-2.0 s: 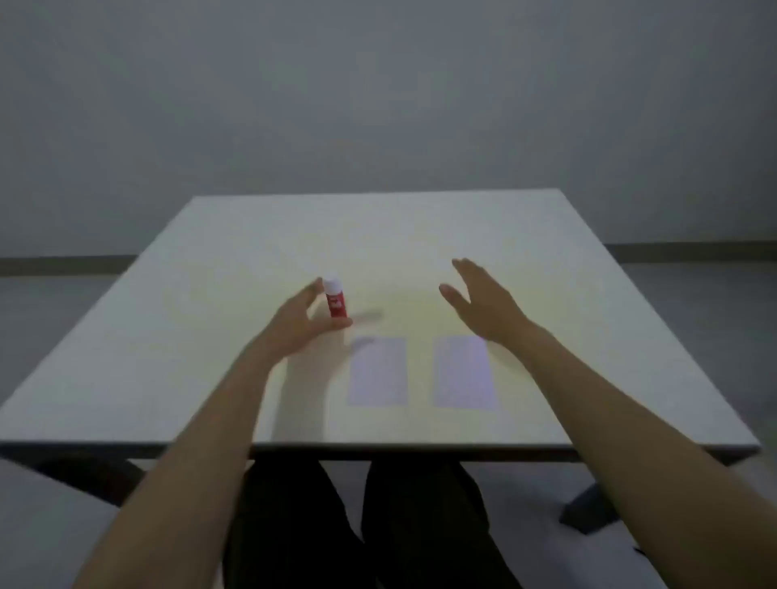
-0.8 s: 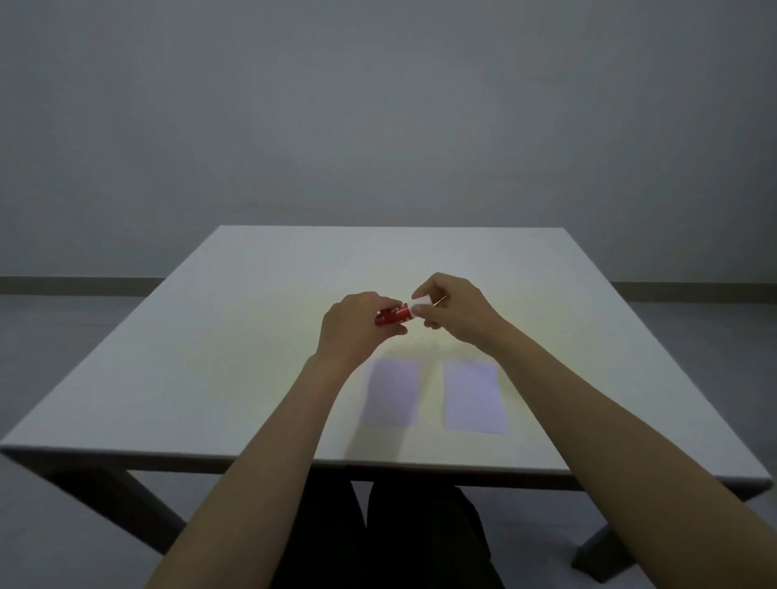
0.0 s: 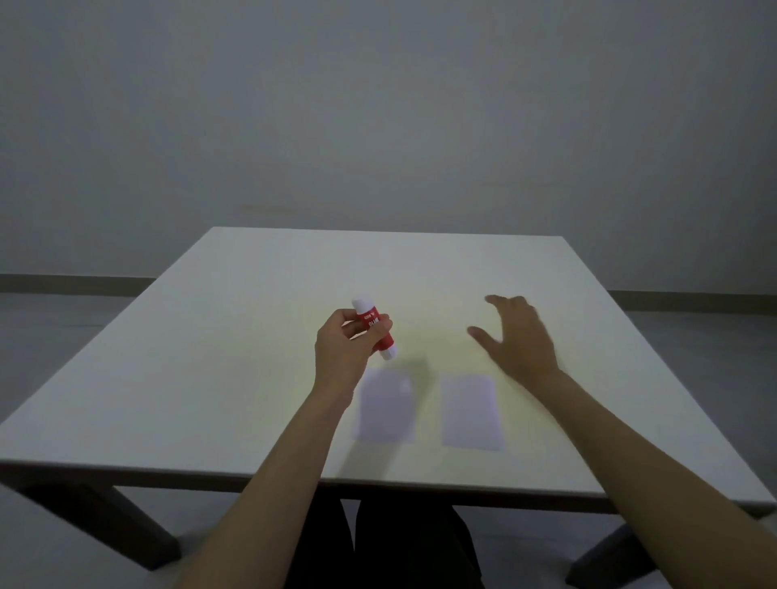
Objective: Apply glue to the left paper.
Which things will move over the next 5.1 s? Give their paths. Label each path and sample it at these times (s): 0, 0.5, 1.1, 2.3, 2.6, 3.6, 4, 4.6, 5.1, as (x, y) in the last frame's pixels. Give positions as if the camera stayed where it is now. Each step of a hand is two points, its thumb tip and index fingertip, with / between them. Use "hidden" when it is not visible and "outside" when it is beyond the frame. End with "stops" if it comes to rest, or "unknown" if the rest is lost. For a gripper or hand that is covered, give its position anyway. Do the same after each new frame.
red glue stick: (375, 328) (384, 320) (403, 333) (399, 370) (389, 395) (441, 390) (428, 390) (413, 404) (447, 368)
left hand: (388, 321)/(374, 319) (392, 307)/(378, 310) (409, 320)/(399, 321) (368, 425)/(373, 362) (368, 425)/(372, 361) (367, 427)/(370, 360) (367, 427)/(370, 360) (367, 430)/(371, 361) (369, 422)/(369, 353)
right hand: (472, 331)/(489, 300) (405, 328)/(400, 346) (434, 332)/(423, 365) (395, 364)/(396, 357) (387, 389)/(383, 381) (437, 389)/(429, 375) (426, 389)/(416, 378) (410, 404)/(401, 393) (452, 368)/(441, 363)

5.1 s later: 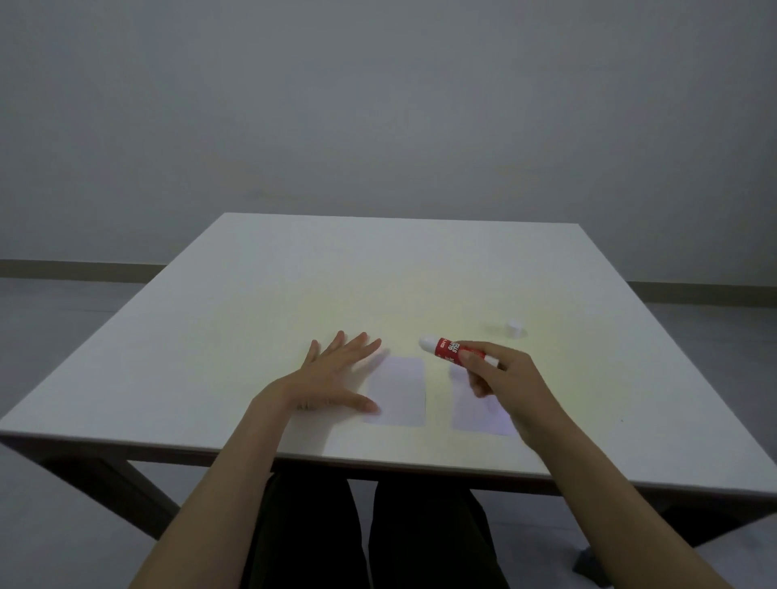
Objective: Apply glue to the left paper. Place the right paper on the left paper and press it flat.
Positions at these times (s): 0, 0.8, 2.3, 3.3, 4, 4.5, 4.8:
red glue stick: (458, 352) (353, 308) (346, 312) stops
pale purple paper sheet: (396, 390) (396, 374) (466, 341) (490, 388) (490, 394) (493, 396) (451, 391)
left hand: (378, 405)/(378, 338) (361, 306)/(362, 318) (422, 340)/(431, 356) (452, 378)/(453, 387) (454, 387)/(452, 391) (467, 406)/(466, 358) (425, 404)/(424, 351)
right hand: (463, 352)/(451, 347) (362, 416)/(363, 398) (503, 363)/(496, 363) (505, 393)/(512, 404) (516, 405)/(519, 411) (504, 395)/(513, 372) (463, 386)/(470, 358)

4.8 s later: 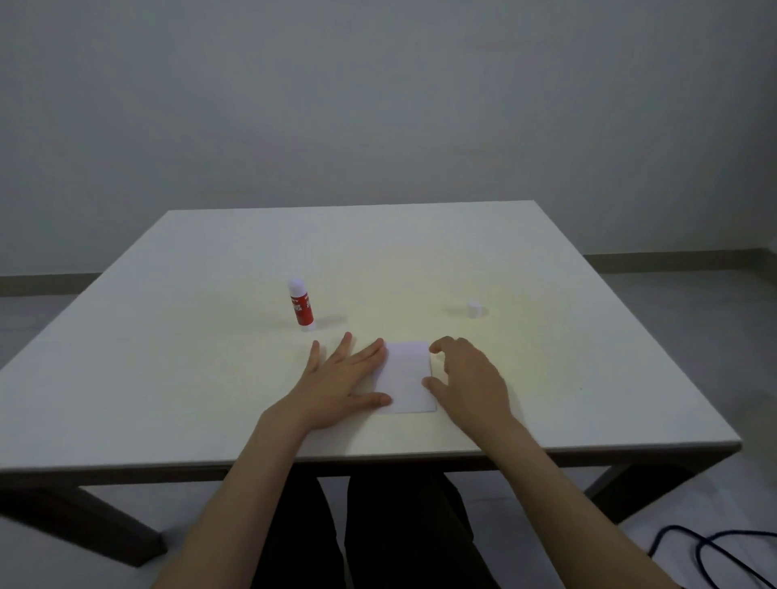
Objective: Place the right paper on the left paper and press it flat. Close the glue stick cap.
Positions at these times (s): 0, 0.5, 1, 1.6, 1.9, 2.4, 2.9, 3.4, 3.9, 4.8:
red glue stick: (301, 305) (301, 305) (301, 305) (301, 305) (301, 305) (301, 305) (301, 305) (322, 296) (343, 285) (358, 293)
white glue stick cap: (476, 308) (476, 308) (476, 308) (476, 308) (476, 308) (476, 308) (452, 307) (426, 305) (402, 316) (410, 305)
pale purple paper sheet: (406, 376) (371, 381) stops
left hand: (389, 392)/(385, 338) (379, 397)/(370, 338) (380, 403)/(371, 339) (378, 403)/(371, 339) (378, 403)/(370, 340) (378, 406)/(370, 340) (301, 318)/(277, 297) (334, 305)/(330, 307) (355, 286)/(352, 271) (374, 271)/(349, 285)
right hand: (425, 370)/(431, 342) (379, 375)/(381, 334) (383, 378)/(384, 334) (369, 436)/(367, 373) (389, 391)/(392, 341) (416, 359)/(423, 317) (476, 313)/(473, 294) (425, 311)/(423, 290) (380, 292)/(365, 299) (373, 310)/(393, 307)

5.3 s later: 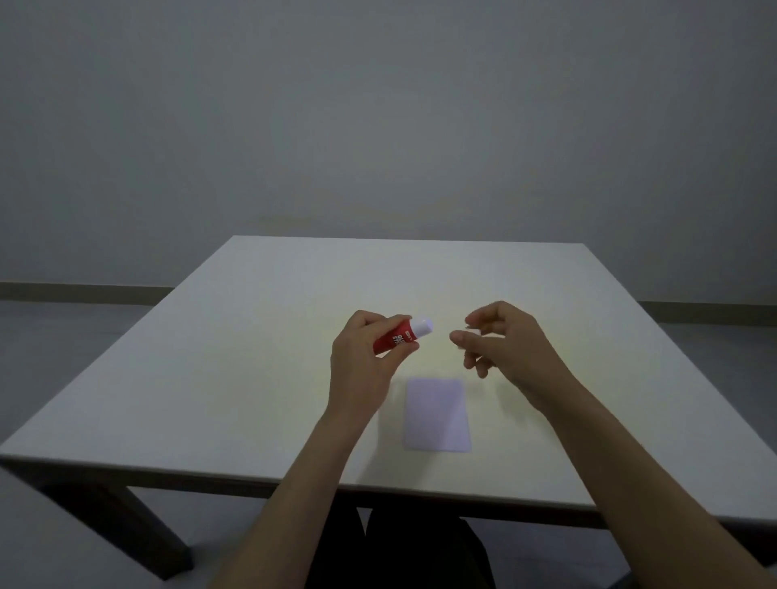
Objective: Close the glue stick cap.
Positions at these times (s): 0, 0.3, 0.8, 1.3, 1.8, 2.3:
red glue stick: (397, 336) (408, 343) (420, 353) (410, 356) (363, 322) (359, 330)
white glue stick cap: (469, 335) (452, 328) (450, 346) (436, 338) (364, 303) (358, 313)
left hand: (414, 340)/(408, 310) (426, 349)/(418, 319) (439, 361)/(432, 336) (434, 363)/(413, 349) (377, 322)/(367, 321) (371, 332)/(363, 328)
right hand: (452, 334)/(464, 324) (451, 336)/(445, 318) (447, 313)/(462, 363) (422, 340)/(427, 333) (446, 367)/(450, 348) (458, 392)/(461, 373)

